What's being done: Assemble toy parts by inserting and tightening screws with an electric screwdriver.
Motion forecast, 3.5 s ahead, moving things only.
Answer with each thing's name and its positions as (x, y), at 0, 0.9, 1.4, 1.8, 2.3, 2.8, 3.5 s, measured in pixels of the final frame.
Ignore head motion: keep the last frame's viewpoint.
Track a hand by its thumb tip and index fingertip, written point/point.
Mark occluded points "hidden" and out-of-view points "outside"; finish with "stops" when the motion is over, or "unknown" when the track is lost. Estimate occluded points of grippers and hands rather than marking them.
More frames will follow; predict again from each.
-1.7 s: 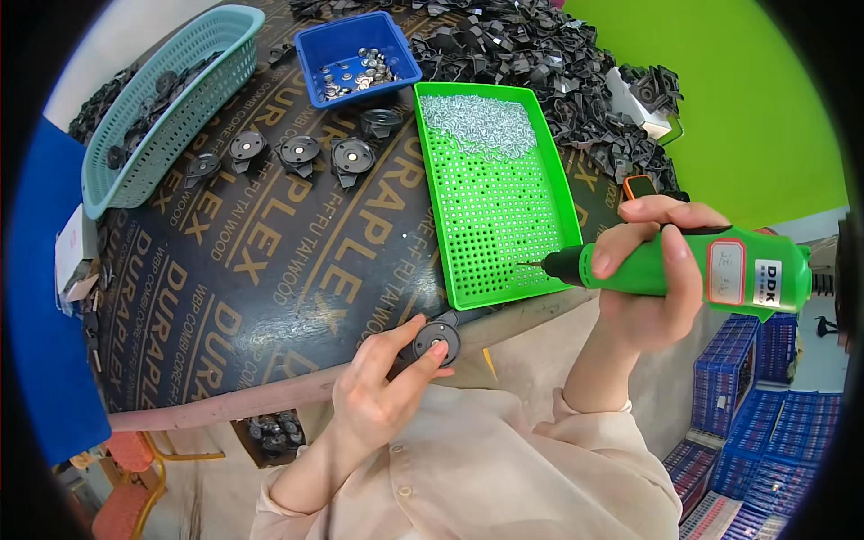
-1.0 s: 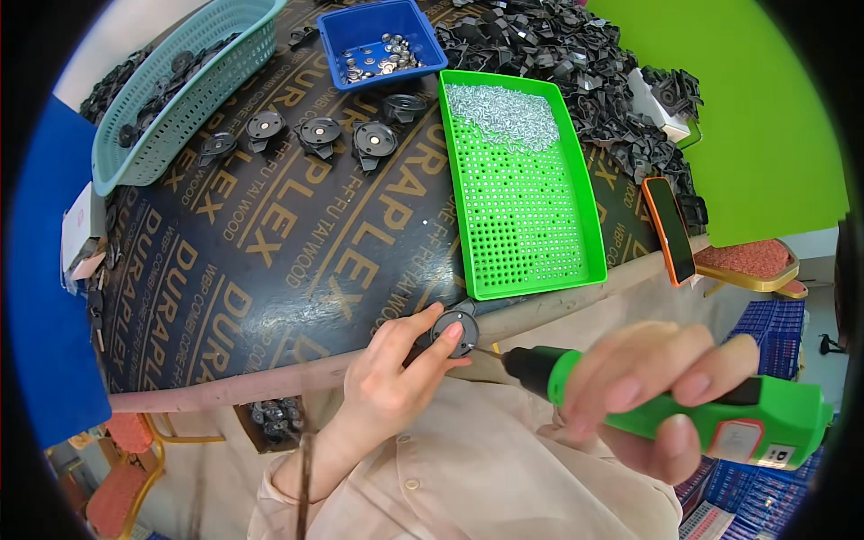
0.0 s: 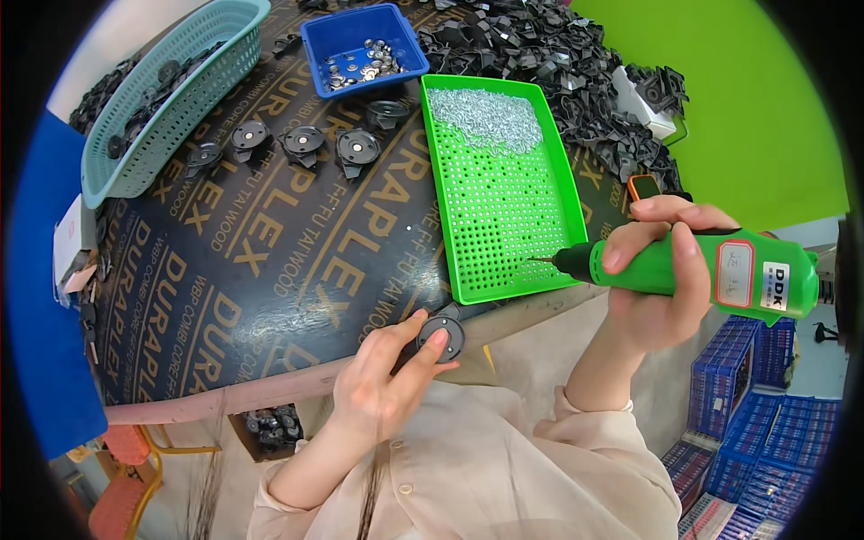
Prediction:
green electric screwdriver: (699, 269) (651, 397) (620, 419) (684, 402) (720, 343) (691, 252) (689, 255)
round black toy part: (440, 337) (445, 335) (447, 332) (406, 383) hidden hidden hidden
round black toy part: (204, 158) (204, 158) (204, 158) (204, 158) (204, 158) (270, 265) (434, 335)
left hand: (434, 362)/(442, 330) (444, 358)/(443, 332) (447, 360)/(439, 334) (407, 410)/(404, 379) (202, 224)/(194, 171) (265, 270)/(269, 247) (436, 362)/(442, 333)
right hand: (684, 232)/(686, 202) (655, 423)/(684, 370) (568, 421)/(599, 373) (679, 436)/(719, 378) (753, 344)/(764, 288) (677, 229)/(671, 191) (671, 225)/(666, 193)

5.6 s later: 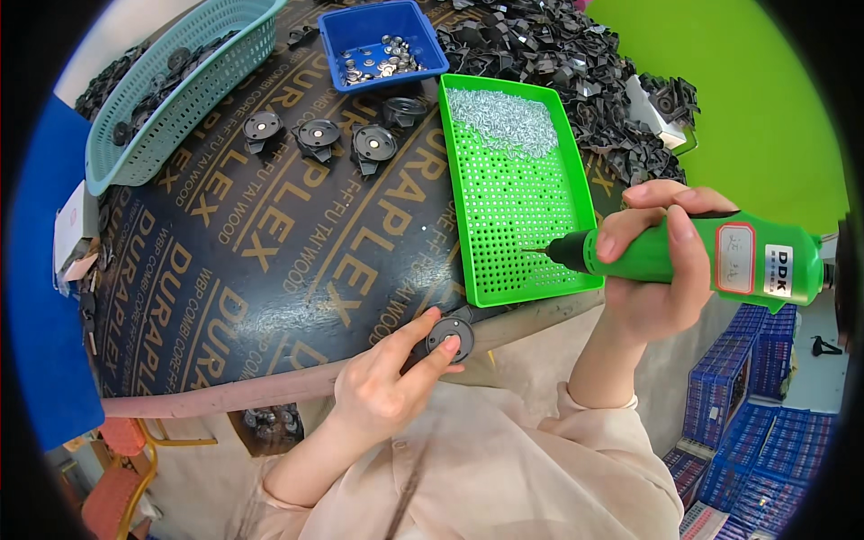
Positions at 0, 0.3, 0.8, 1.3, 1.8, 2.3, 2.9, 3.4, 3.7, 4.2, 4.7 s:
green electric screwdriver: (699, 254) (697, 255) (638, 411) (706, 309) (677, 199) (673, 198) (659, 411) (685, 416) (718, 360) (702, 244) (678, 200)
round black toy part: (450, 339) (448, 336) (453, 337) (447, 339) (451, 337) (449, 337) (454, 334) (425, 353) hidden hidden hidden
round black toy part: (262, 127) (262, 127) (262, 127) (262, 127) (262, 127) (262, 127) (262, 127) (262, 127) (262, 127) (256, 143) (411, 334)
left hand: (439, 358)/(450, 342) (447, 360)/(447, 340) (447, 359)/(450, 338) (453, 360)/(451, 338) (450, 360)/(450, 340) (447, 357)/(448, 329) (449, 358)/(450, 328) (424, 384)/(418, 350) (250, 456)/(222, 426) (253, 156)/(249, 131) (393, 356)/(412, 329)
right hand: (682, 215)/(684, 187) (695, 229)/(690, 190) (587, 423)/(629, 369) (737, 304)/(742, 248) (647, 156)/(644, 140) (642, 153)/(642, 130) (631, 420)/(660, 374) (699, 461)/(732, 393) (739, 368)/(755, 310) (698, 204)/(691, 168) (646, 159)/(640, 131)

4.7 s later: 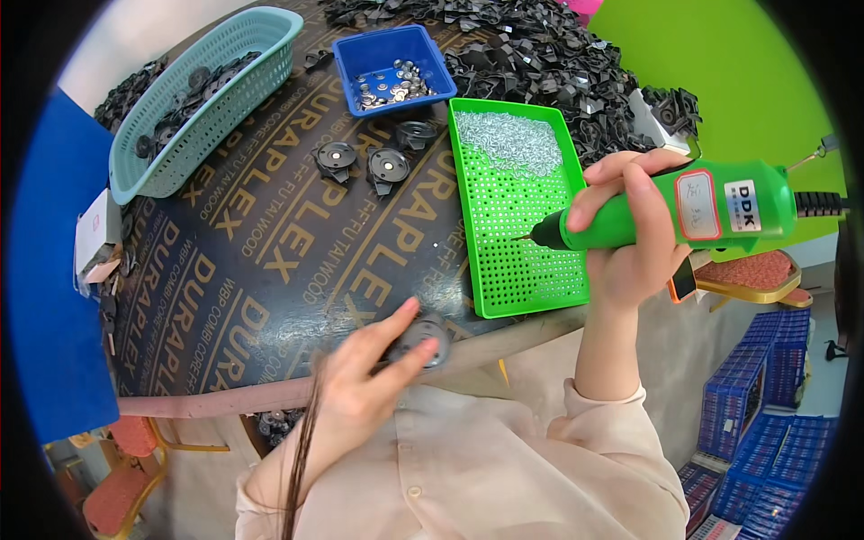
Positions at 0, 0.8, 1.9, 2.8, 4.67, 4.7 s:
green electric screwdriver: (671, 211) (639, 375) (686, 248) (616, 413) (624, 435) (633, 428)
round black toy part: (423, 344) (456, 349) stops
left hand: (406, 364)/(423, 339) (451, 373)/(459, 348) (440, 371)/(455, 348) (458, 371)/(454, 350) (450, 369)/(460, 345) (447, 370)/(459, 346)
right hand: (639, 173)/(633, 146) (612, 379)/(627, 336) (670, 212)/(664, 190) (542, 437)/(578, 386) (590, 449)/(618, 410) (603, 453)/(631, 412)

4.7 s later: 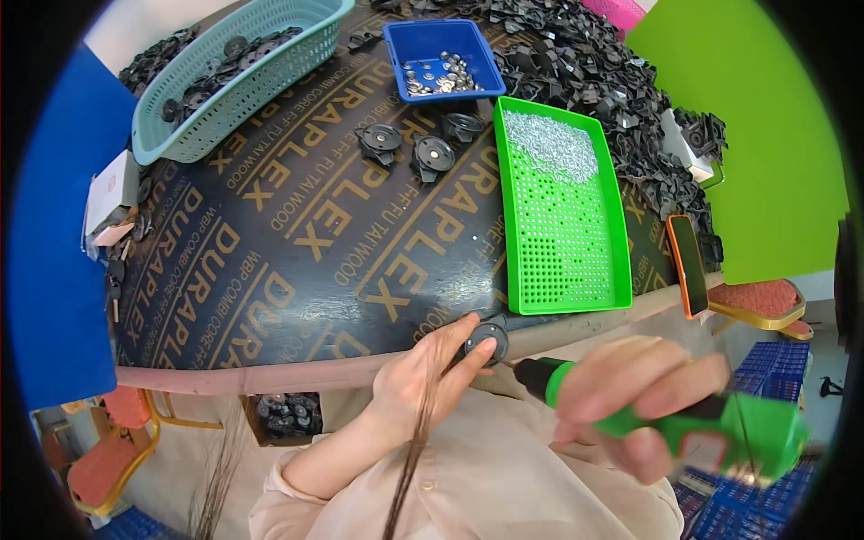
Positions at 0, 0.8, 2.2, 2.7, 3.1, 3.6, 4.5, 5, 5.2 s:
green electric screwdriver: (668, 418) (733, 278) (682, 363) (676, 365) (715, 258) (710, 251) (671, 400) (688, 206) (686, 207)
round black toy part: (381, 138) (376, 141) (476, 340) (472, 341) (479, 342) (486, 343) stops
left hand: (470, 362)/(488, 339) (371, 170)/(366, 125) (463, 361)/(472, 349) (459, 362)/(468, 350) (463, 368)/(488, 338) (477, 370)/(496, 339) (489, 374)/(496, 346) (475, 367)/(499, 341) (474, 366)/(499, 339)
right hand: (641, 442)/(667, 404) (733, 245)/(731, 217) (675, 366)/(684, 321) (673, 372)/(681, 326) (709, 225)/(702, 196) (697, 217)/(692, 192) (596, 421)/(634, 370) (661, 176)/(651, 152) (655, 174)/(646, 151)

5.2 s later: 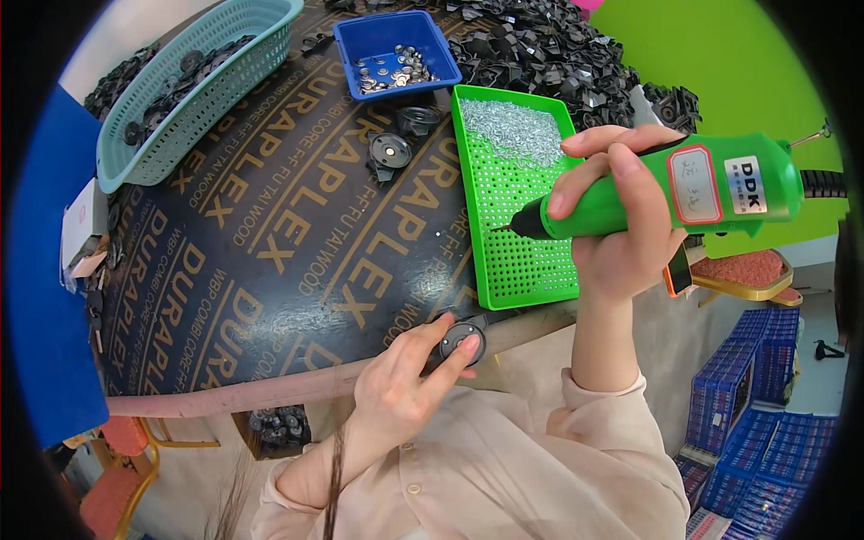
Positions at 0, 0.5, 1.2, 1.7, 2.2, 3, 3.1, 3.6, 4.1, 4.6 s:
green electric screwdriver: (661, 188) (704, 261) (651, 428) (725, 300) (688, 205) (695, 377) (675, 364) (703, 369) (701, 261) (699, 260)
round black toy part: (390, 151) (390, 151) (390, 151) (390, 151) (379, 148) (464, 346) stops
left hand: (452, 366)/(473, 338) (456, 367)/(472, 333) (465, 364)/(468, 331) (246, 416)/(232, 374) (370, 179)/(378, 149) (449, 366)/(462, 345) stops
right hand: (624, 155)/(613, 131) (717, 242)/(709, 201) (599, 444)/(635, 401) (739, 283)/(746, 227) (664, 169)/(663, 150) (700, 379)/(720, 325) (665, 372)/(684, 320) (684, 374)/(702, 316) (689, 230)/(691, 204) (684, 230)/(678, 204)

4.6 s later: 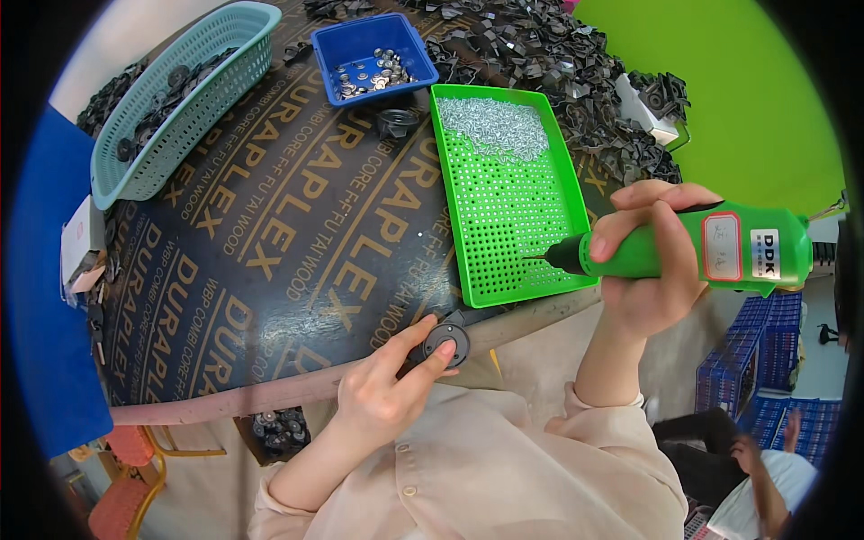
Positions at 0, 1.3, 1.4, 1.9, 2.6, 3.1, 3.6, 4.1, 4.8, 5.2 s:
green electric screwdriver: (686, 246) (721, 330) (718, 315) (696, 281) (671, 401) (637, 406) (699, 359) (723, 360) (737, 325) (705, 238)
round black toy part: (396, 121) (396, 121) (396, 121) (396, 121) (396, 121) (396, 121) (396, 121) (396, 121) (387, 118) (399, 307)
left hand: (437, 363)/(447, 344) (441, 363)/(446, 345) (440, 363)/(446, 344) (440, 363)/(446, 343) (441, 360)/(446, 341) (436, 359)/(442, 339) (223, 465)/(170, 422) (167, 111)/(140, 88) (385, 131)/(386, 124) (374, 321)/(409, 292)
right hand: (668, 215)/(661, 188) (729, 334)/(750, 281) (725, 317)/(744, 269) (677, 251)/(683, 222) (657, 432)/(689, 385) (578, 429)/(611, 380) (711, 365)/(720, 314) (722, 375)/(738, 327) (733, 326)/(747, 285) (691, 219)/(689, 178)

